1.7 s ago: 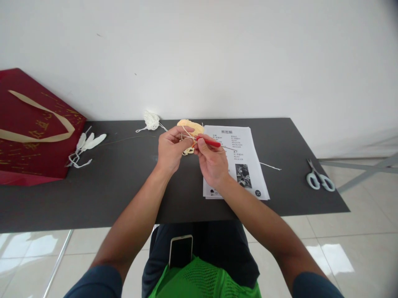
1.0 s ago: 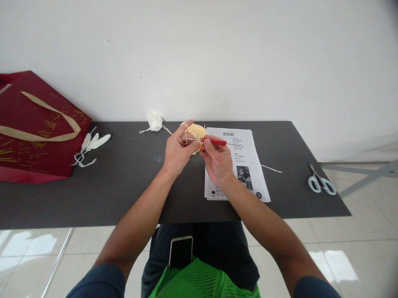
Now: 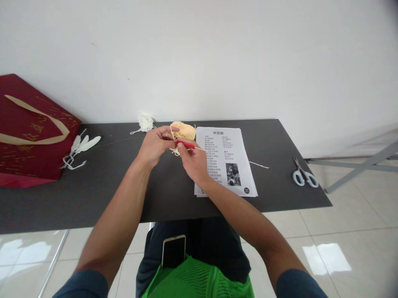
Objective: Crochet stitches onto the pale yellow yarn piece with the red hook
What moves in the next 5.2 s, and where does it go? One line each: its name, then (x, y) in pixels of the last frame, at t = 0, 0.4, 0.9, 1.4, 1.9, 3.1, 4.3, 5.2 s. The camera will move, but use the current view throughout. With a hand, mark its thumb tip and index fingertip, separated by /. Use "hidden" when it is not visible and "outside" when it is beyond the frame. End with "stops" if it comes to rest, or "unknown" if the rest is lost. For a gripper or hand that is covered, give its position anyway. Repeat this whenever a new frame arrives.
red crochet hook: (186, 144) (184, 138) (184, 134) (182, 137) (183, 138) (184, 137) (192, 138) (180, 151)
pale yellow crochet piece: (175, 144) (173, 141) (172, 138) (170, 141) (169, 142) (169, 142) (166, 140) (165, 139)
left hand: (177, 146)/(180, 132) (174, 143)/(175, 130) (172, 138)/(170, 126) (169, 141)/(162, 123) (170, 142)/(164, 124) (168, 141)/(158, 121) (167, 139)/(158, 122) (164, 137)/(155, 126)
right hand: (180, 144)/(176, 139) (176, 137)/(174, 138) (173, 132)/(174, 132) (172, 137)/(172, 138) (173, 137)/(173, 137) (174, 136)/(175, 137) (178, 138)/(181, 137) (168, 148)/(166, 144)

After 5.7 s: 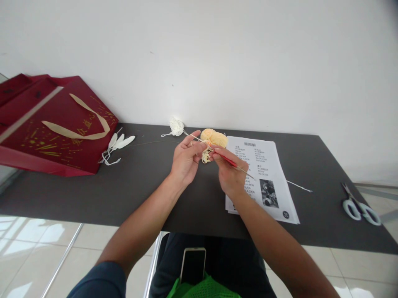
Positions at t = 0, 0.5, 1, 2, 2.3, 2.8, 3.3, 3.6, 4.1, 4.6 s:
red crochet hook: (226, 159) (242, 151) (243, 149) (234, 149) (233, 154) (223, 162) (236, 148) (242, 147) (242, 150) (240, 147)
pale yellow crochet piece: (207, 147) (210, 152) (209, 153) (211, 150) (211, 150) (209, 147) (212, 151) (210, 151) (206, 155) (206, 156)
left hand: (207, 144)/(200, 133) (213, 150)/(202, 130) (211, 152)/(205, 131) (212, 150)/(201, 126) (213, 148)/(200, 124) (209, 144)/(204, 133) (214, 149)/(205, 132) (212, 149)/(205, 132) (209, 153)/(206, 135) (208, 156)/(210, 139)
right hand: (213, 155)/(216, 150) (225, 148)/(227, 148) (227, 148)/(229, 149) (223, 146)/(223, 146) (220, 150)/(221, 148) (212, 157)/(211, 151) (223, 146)/(224, 145) (227, 145)/(230, 145) (227, 149)/(229, 150) (227, 147)/(229, 148)

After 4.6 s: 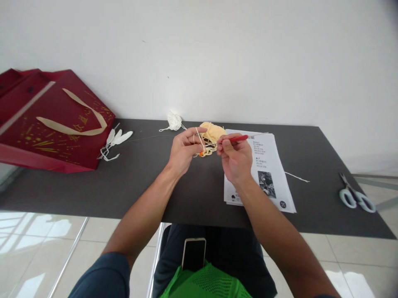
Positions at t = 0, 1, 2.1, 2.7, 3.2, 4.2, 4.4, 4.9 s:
red crochet hook: (236, 138) (233, 139) (227, 143) (232, 140) (238, 142) (239, 143) (237, 145) (225, 160)
pale yellow crochet piece: (203, 149) (201, 149) (209, 144) (207, 144) (205, 143) (205, 142) (205, 142) (201, 140)
left hand: (205, 149)/(207, 132) (203, 148)/(206, 139) (211, 142)/(202, 123) (208, 142)/(201, 123) (206, 142)/(200, 123) (206, 141)/(199, 125) (205, 141)/(199, 125) (202, 138)/(194, 128)
right hand: (223, 138)/(225, 140) (223, 139)/(225, 140) (217, 138)/(216, 139) (221, 138)/(222, 139) (223, 140)/(226, 141) (222, 141)/(227, 140) (219, 143)/(224, 141) (210, 152)/(208, 147)

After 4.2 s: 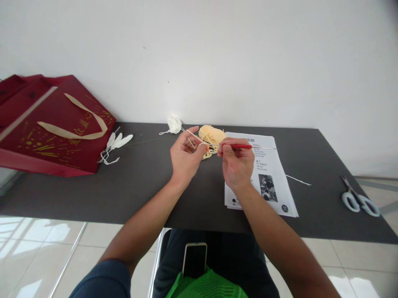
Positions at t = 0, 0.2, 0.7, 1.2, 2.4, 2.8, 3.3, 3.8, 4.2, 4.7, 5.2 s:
red crochet hook: (239, 147) (237, 148) (225, 163) (224, 161) (240, 146) (238, 142) (231, 144) (228, 150) (223, 161) (230, 145) (237, 144)
left hand: (206, 144)/(199, 129) (206, 144)/(199, 129) (203, 142)/(194, 132) (205, 142)/(201, 130) (206, 151)/(204, 129) (210, 149)/(207, 136) (209, 146)/(204, 132) (210, 145)/(203, 126) stops
right hand: (223, 145)/(227, 144) (220, 146)/(224, 145) (211, 156)/(208, 151) (211, 154)/(208, 150) (222, 145)/(226, 145) (226, 141)/(227, 142) (220, 142)/(220, 142) (215, 148)/(216, 144) (210, 155)/(210, 150) (218, 144)/(219, 142) (223, 143)/(226, 142)

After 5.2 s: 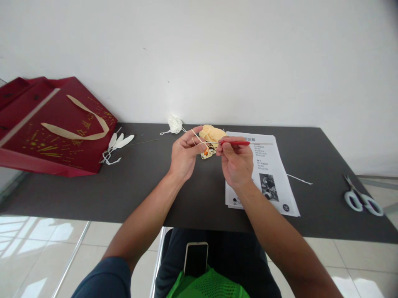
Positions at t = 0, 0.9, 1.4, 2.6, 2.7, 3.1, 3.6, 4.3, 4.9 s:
red crochet hook: (237, 143) (237, 143) (237, 142) (227, 144) (228, 144) (230, 144) (233, 147) (235, 150) (231, 156)
left hand: (208, 146)/(202, 128) (205, 151)/(208, 140) (204, 152)/(207, 141) (211, 146)/(205, 127) (212, 146)/(206, 128) (209, 148)/(206, 132) (206, 146)/(202, 131) (204, 145)/(201, 131) (202, 144)/(199, 133)
right hand: (222, 142)/(226, 141) (221, 143)/(224, 144) (222, 143)/(225, 144) (218, 141)/(217, 141) (218, 141)/(218, 141) (218, 142)/(218, 143) (219, 145)/(223, 144) (218, 148)/(223, 146) (216, 152)/(217, 152)

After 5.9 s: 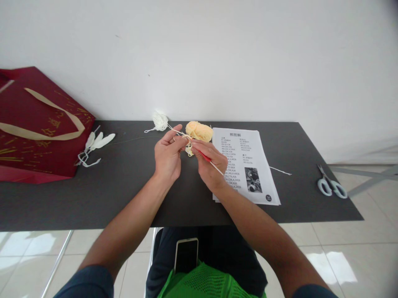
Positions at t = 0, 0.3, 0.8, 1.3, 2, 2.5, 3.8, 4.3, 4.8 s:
red crochet hook: (205, 156) (204, 155) (204, 156) (213, 140) (221, 141) (221, 137) (205, 160) (211, 141) (218, 137)
left hand: (189, 138)/(182, 127) (188, 138)/(179, 125) (188, 138)/(182, 125) (190, 140)/(186, 124) (189, 142)/(184, 123) (191, 145)/(190, 130) (189, 136)/(185, 125) stops
right hand: (193, 151)/(190, 144) (193, 151)/(191, 143) (193, 151)/(191, 144) (201, 140)/(203, 137) (205, 140)/(210, 139) (208, 137)/(212, 138) (192, 153)/(190, 146) (199, 140)/(201, 137) (204, 137)/(208, 137)

